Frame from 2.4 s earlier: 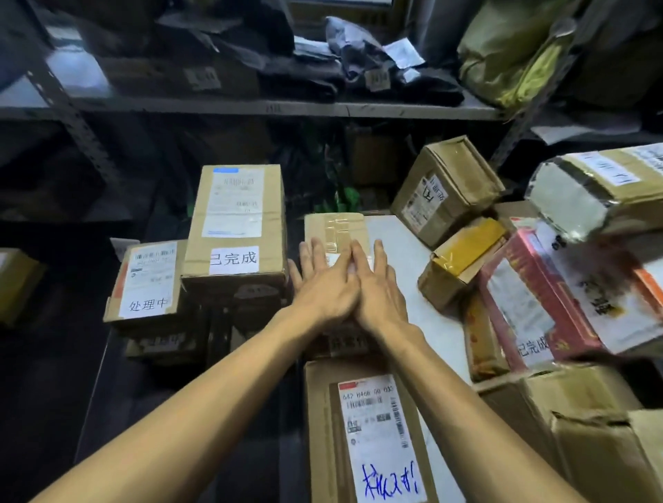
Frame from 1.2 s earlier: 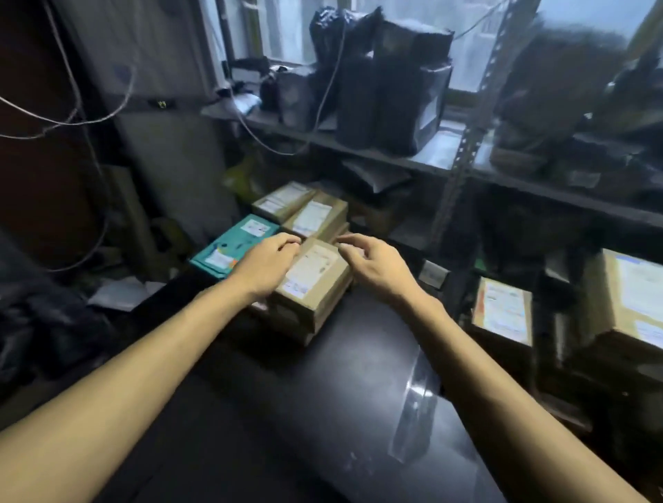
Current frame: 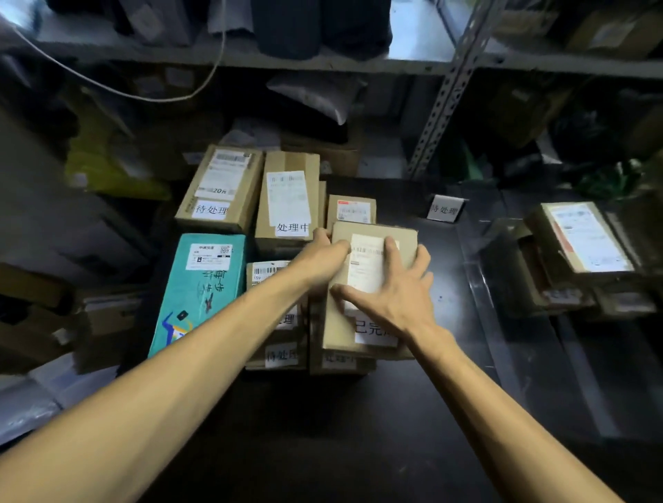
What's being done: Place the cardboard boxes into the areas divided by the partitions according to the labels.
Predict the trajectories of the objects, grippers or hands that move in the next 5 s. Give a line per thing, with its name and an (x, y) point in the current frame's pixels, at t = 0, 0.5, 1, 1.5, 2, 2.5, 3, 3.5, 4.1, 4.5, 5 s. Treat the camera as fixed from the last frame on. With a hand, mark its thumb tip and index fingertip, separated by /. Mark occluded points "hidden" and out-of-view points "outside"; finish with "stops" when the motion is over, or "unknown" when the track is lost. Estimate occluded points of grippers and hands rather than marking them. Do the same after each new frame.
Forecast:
cardboard box labelled 已完成: (370, 290) (509, 312) outside outside outside outside outside outside outside stops
left hand: (345, 241)/(334, 234) (469, 248)/(460, 245) outside/(644, 186) outside outside outside outside outside outside outside (429, 348)/(412, 305)
right hand: (333, 288)/(389, 236) (458, 297)/(536, 241) outside outside outside outside outside outside outside outside (526, 301)/(480, 271)

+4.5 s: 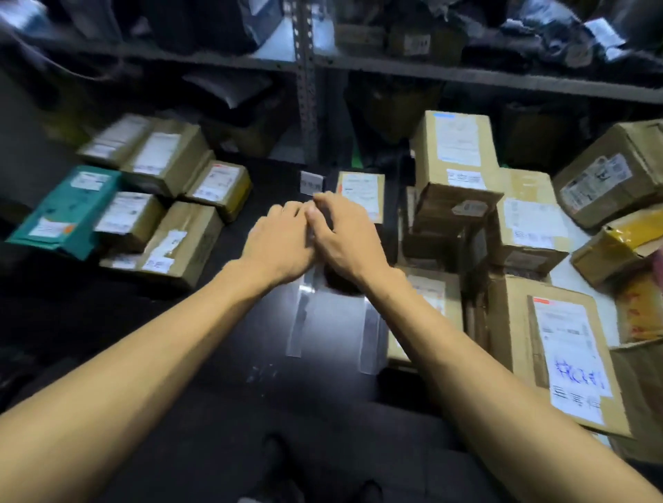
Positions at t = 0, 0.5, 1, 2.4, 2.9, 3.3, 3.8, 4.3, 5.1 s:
taped cardboard box labelled 处理中: (164, 156) (164, 156) (164, 156) (206, 196) (253, 225) (324, 199) (354, 181) (364, 183) (367, 185)
left hand: (317, 236)/(314, 206) (72, 187)/(85, 168) (105, 157)/(114, 146) (165, 169)/(183, 164) (215, 201)/(217, 184) (294, 181)/(298, 173) (331, 169)/(334, 161) (347, 173)/(345, 161) (73, 168)/(75, 150)
right hand: (309, 208)/(312, 199) (110, 157)/(129, 154) (136, 154)/(154, 149) (200, 195)/(204, 201) (261, 227)/(268, 234) (341, 200)/(340, 195) (378, 182)/(379, 176) (381, 182)/(394, 173) (84, 144)/(103, 129)

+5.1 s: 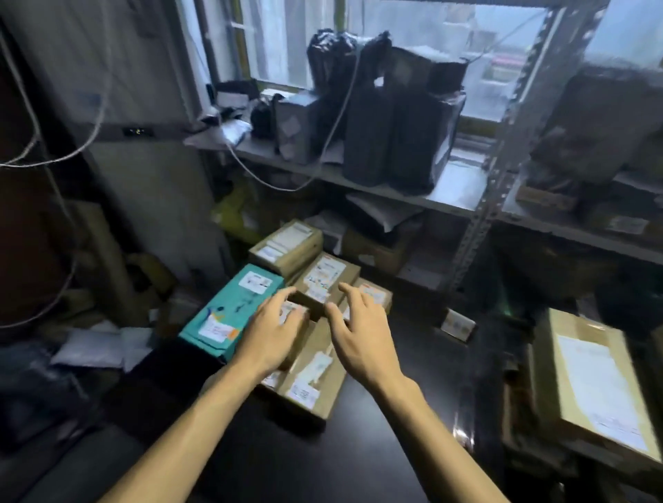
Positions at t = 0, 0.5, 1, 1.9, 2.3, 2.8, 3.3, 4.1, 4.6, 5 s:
teal box labelled 已完成: (233, 311) (233, 311) (240, 325) (319, 364) (413, 430) (525, 402) outside outside outside outside
left hand: (296, 310)/(297, 287) (234, 290)/(239, 279) (227, 288)/(223, 292) (285, 311)/(294, 325) (377, 367)/(370, 381) (490, 334)/(491, 334) outside outside outside (559, 334)/(556, 306)
right hand: (329, 302)/(337, 281) (253, 295)/(269, 281) (231, 294)/(256, 284) (227, 355)/(292, 340) (318, 450)/(392, 415) (460, 458)/(536, 406) outside outside outside (613, 351)/(594, 315)

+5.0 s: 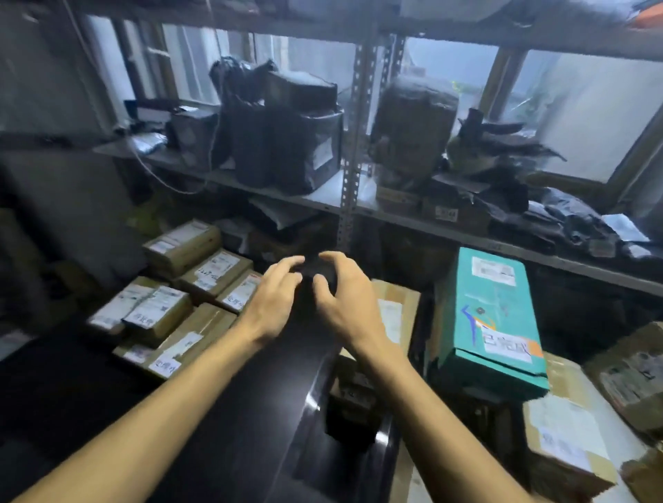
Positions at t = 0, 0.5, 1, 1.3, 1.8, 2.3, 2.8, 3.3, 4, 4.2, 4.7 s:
small barcode box labelled 待处理: (159, 313) (159, 313) (159, 313) (159, 314) (160, 311) (146, 284) (138, 342) (210, 397) (290, 363) (304, 392) (345, 454)
left hand: (294, 271)/(305, 255) (126, 287)/(143, 284) (148, 287)/(158, 286) (159, 281)/(166, 283) (157, 277)/(164, 284) (150, 265)/(160, 262) (137, 293)/(161, 310) (224, 341)/(219, 374) (289, 319)/(307, 347) (289, 339)/(311, 368) (333, 438)/(335, 418)
right hand: (317, 277)/(317, 256) (155, 276)/(160, 277) (163, 291)/(177, 287) (153, 297)/(186, 285) (121, 316)/(168, 292) (97, 290)/(149, 262) (92, 339)/(146, 319) (165, 394)/(221, 398) (242, 368)/(298, 349) (260, 402)/(318, 375) (314, 465)/(372, 433)

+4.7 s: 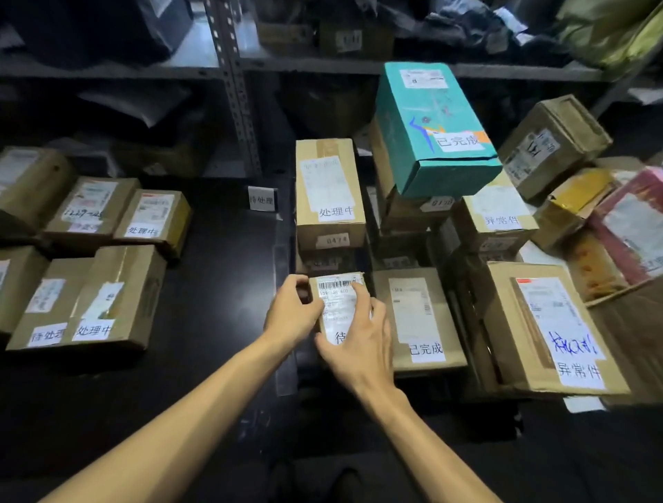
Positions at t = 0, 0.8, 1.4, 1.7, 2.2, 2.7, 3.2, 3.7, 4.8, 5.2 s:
small barcode box labelled 待处理: (340, 309) (247, 257) (254, 226) stops
cardboard box labelled 20元 and 待处理: (26, 187) (26, 187) (26, 187) (26, 187) (26, 187) (26, 187) (26, 187) (27, 184) (113, 291) (203, 315)
left hand: (325, 302)/(319, 285) (223, 235)/(221, 236) (244, 230)/(244, 215) (223, 212)/(228, 213) (71, 199)/(86, 202) outside outside outside (46, 282)/(53, 285) (156, 307)/(171, 310)
right hand: (318, 330)/(358, 281) (214, 273)/(254, 233) (233, 233)/(259, 213) (242, 209)/(241, 203) (99, 193)/(101, 208) outside outside/(2, 189) (1, 183)/(35, 181) (87, 296)/(110, 292) (210, 318)/(212, 315)

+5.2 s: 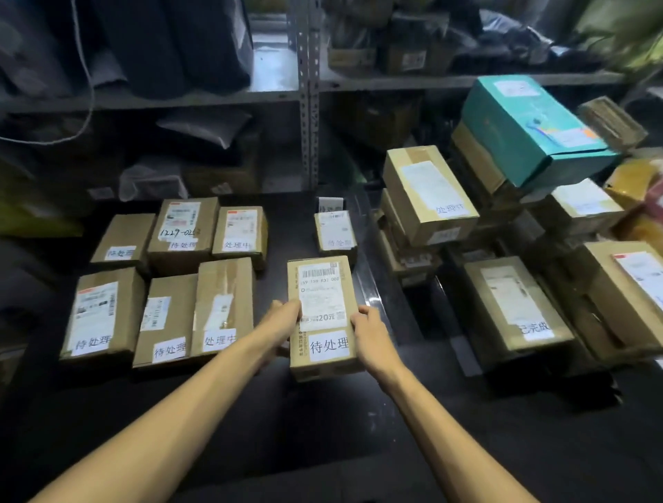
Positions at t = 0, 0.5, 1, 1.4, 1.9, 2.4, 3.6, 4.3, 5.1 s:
cardboard box labelled 20元 and 待处理: (323, 316) (354, 313) (351, 308) (350, 303) (359, 301) stops
cardboard box with red-cornered label and 待处理 tag: (102, 314) (102, 314) (102, 314) (102, 314) (102, 314) (102, 314) (109, 316) (65, 275) (166, 245)
left hand: (298, 309)/(300, 313) (344, 299)/(338, 304) (343, 299)/(330, 300) (337, 294)/(325, 288) (273, 260)/(287, 261) (123, 318)/(142, 315) (104, 321)/(104, 312) (52, 253)/(38, 270) (137, 219)/(153, 228)
right hand: (356, 314)/(349, 312) (368, 323)/(375, 285) (366, 313)/(364, 274) (360, 295)/(361, 277) (317, 233)/(319, 250) (179, 292)/(192, 306) (114, 317)/(124, 292) (66, 263)/(87, 243) (169, 238)/(200, 200)

